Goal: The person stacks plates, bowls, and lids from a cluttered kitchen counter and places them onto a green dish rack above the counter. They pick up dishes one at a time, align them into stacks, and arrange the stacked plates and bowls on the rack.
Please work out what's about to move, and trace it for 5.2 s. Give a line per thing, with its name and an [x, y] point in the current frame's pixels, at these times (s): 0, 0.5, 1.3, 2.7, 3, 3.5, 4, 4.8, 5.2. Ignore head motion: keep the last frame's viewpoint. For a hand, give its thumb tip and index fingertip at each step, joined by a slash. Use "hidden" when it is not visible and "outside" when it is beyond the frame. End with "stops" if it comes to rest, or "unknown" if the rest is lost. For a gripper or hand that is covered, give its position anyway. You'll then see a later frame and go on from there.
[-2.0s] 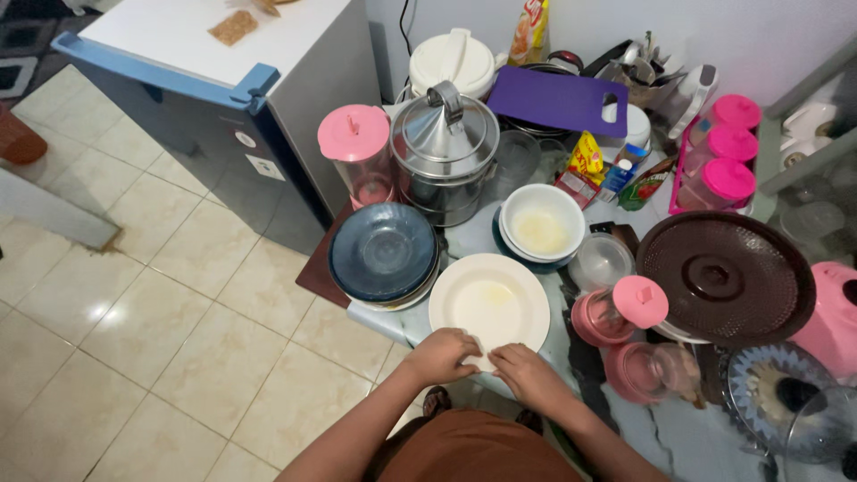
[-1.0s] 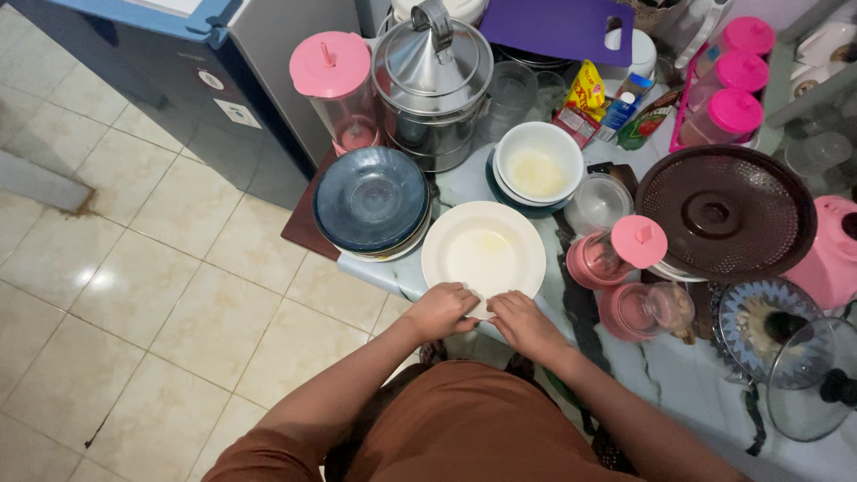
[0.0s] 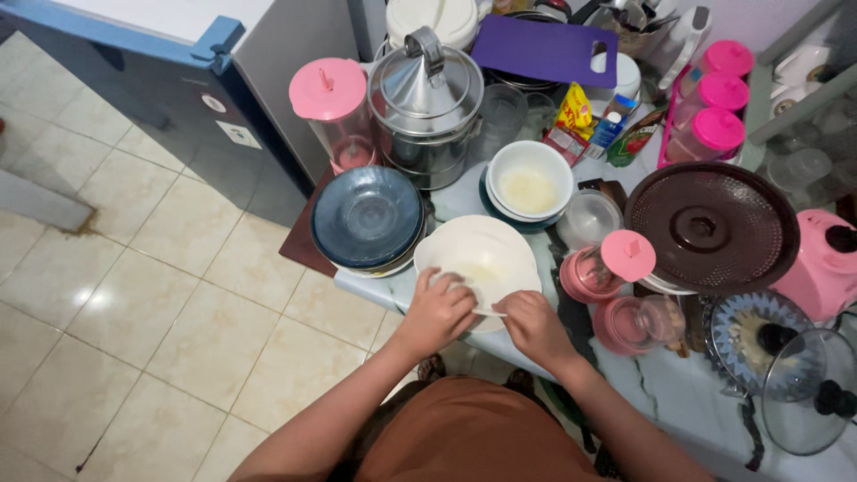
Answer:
cream deep plate: [478, 265] [538, 209] outside outside outside outside outside stops
cream deep plate: [485, 324] [485, 324] [485, 324] [485, 324] [485, 324] [485, 324] [485, 324] [485, 324] [483, 268]
left hand: [474, 315]/[475, 303] [550, 272]/[535, 208] outside outside outside outside outside [495, 246]/[491, 224] [447, 338]/[454, 315]
right hand: [502, 317]/[497, 307] [563, 256]/[561, 241] outside outside outside outside outside [511, 268]/[509, 251] [480, 337]/[469, 313]

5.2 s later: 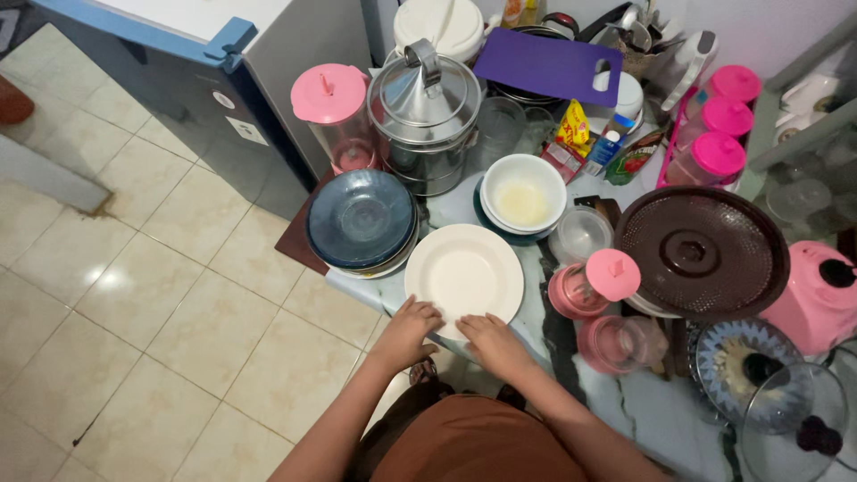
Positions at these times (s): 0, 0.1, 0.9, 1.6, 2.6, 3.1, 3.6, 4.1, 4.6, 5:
cream deep plate: [463, 280] [466, 281] [501, 259] [618, 238] outside outside outside outside outside outside
left hand: [434, 345]/[443, 322] [432, 341]/[442, 326] [439, 298]/[417, 253] [611, 310]/[622, 233] outside outside outside outside outside outside
right hand: [468, 346]/[458, 322] [470, 344]/[460, 326] [527, 300]/[525, 295] [656, 292]/[642, 278] outside outside outside outside outside outside

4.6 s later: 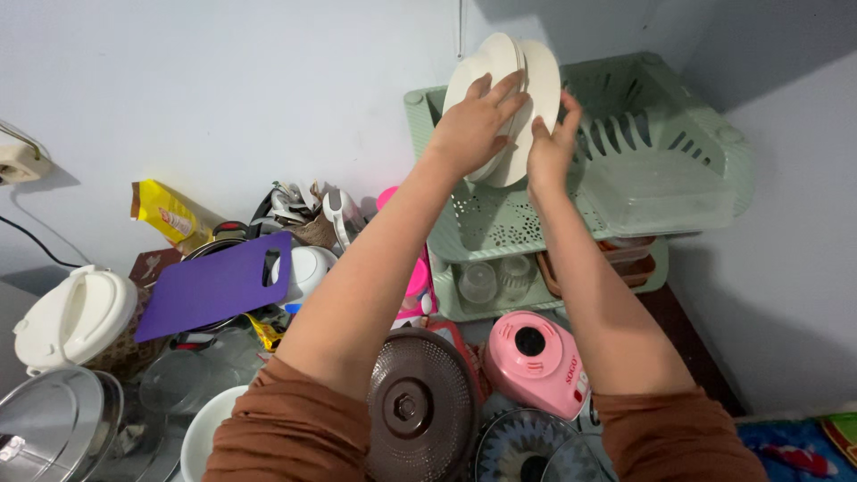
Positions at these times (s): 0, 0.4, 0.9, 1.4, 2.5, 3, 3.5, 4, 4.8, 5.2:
cream deep plate: [534, 107] [529, 93] [537, 89] [542, 102] stops
left hand: [507, 144]/[532, 89] [508, 139]/[536, 90] [511, 163]/[528, 111] [435, 297]/[428, 273] outside outside outside outside outside outside
right hand: [540, 112]/[564, 84] [516, 121]/[526, 93] [528, 131]/[562, 105] [506, 231]/[519, 217] outside outside outside outside outside outside

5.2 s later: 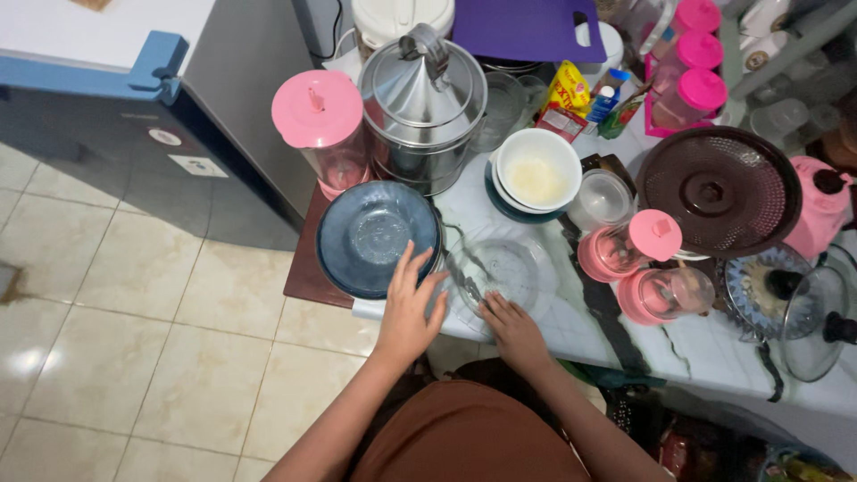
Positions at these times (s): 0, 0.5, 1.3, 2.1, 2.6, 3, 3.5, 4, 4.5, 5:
clear glass plate: [499, 278] [512, 276] [687, 227] outside outside outside outside outside outside outside
left hand: [442, 295]/[443, 275] [471, 289]/[471, 263] [616, 233]/[572, 196] [807, 151]/[785, 149] outside outside outside outside outside outside
right hand: [493, 327]/[478, 301] [518, 327]/[504, 304] [746, 273]/[712, 246] outside outside outside outside outside outside outside

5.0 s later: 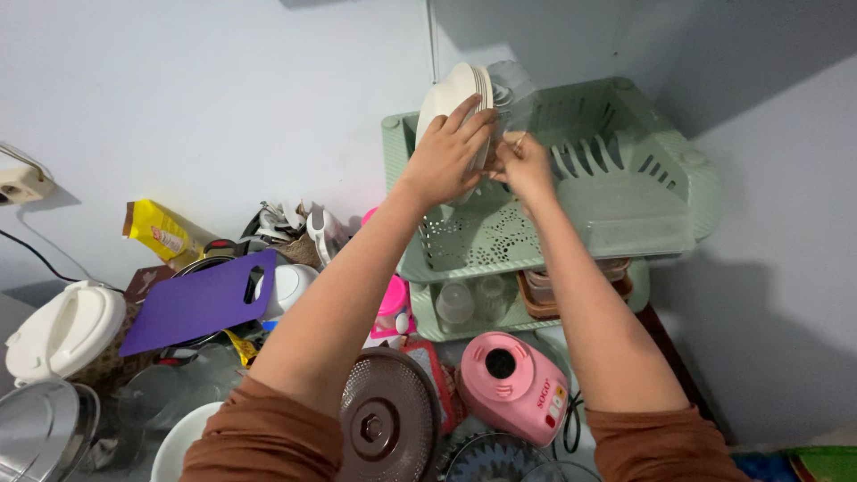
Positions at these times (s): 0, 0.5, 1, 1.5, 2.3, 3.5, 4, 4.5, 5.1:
cream deep plate: [445, 104] [445, 104] [445, 104] [445, 104] [445, 104] [445, 133] [442, 128] [439, 119] [573, 80]
clear glass plate: [509, 104] [506, 112] [505, 109] [517, 109] [499, 124] hidden hidden hidden hidden
left hand: [476, 176]/[493, 124] [476, 179]/[489, 128] [476, 183]/[487, 133] [476, 183]/[486, 133] [473, 186]/[490, 135] [443, 257]/[425, 216] [450, 220]/[425, 173] [450, 219]/[418, 171] [488, 170]/[478, 99]
right hand: [496, 137]/[492, 133] [490, 147]/[488, 146] [482, 151]/[482, 156] [511, 141]/[508, 141] [486, 151]/[482, 152] [484, 140]/[482, 135] [460, 133]/[473, 128] [472, 106]/[481, 107] [655, 110]/[654, 111]

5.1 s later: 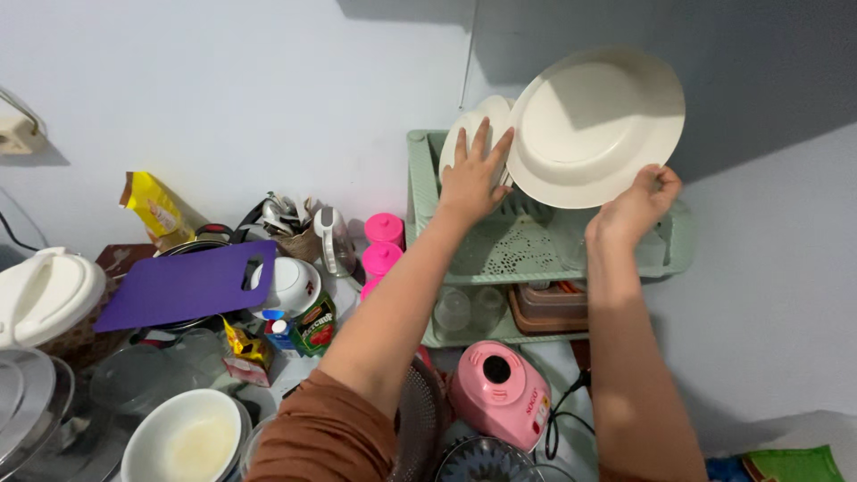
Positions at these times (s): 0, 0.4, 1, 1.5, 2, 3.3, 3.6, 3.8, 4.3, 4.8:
cream deep plate: [595, 129] [607, 129] [575, 130] [528, 146] [518, 145] [514, 157] [514, 157] [514, 157] hidden hidden
left hand: [506, 194]/[509, 130] [502, 187]/[509, 131] [492, 182]/[479, 128] [480, 202]/[470, 132] [483, 212]/[467, 140] [471, 269]/[464, 250] [414, 389]/[413, 370] [363, 445]/[365, 428] outside outside
right hand: [655, 165]/[653, 165] [670, 167]/[665, 166] [611, 150]/[636, 143] [536, 148]/[566, 137] [512, 157]/[538, 141] [520, 220]/[516, 217] [473, 331]/[467, 323] [423, 405]/[418, 394] outside/[279, 474] outside

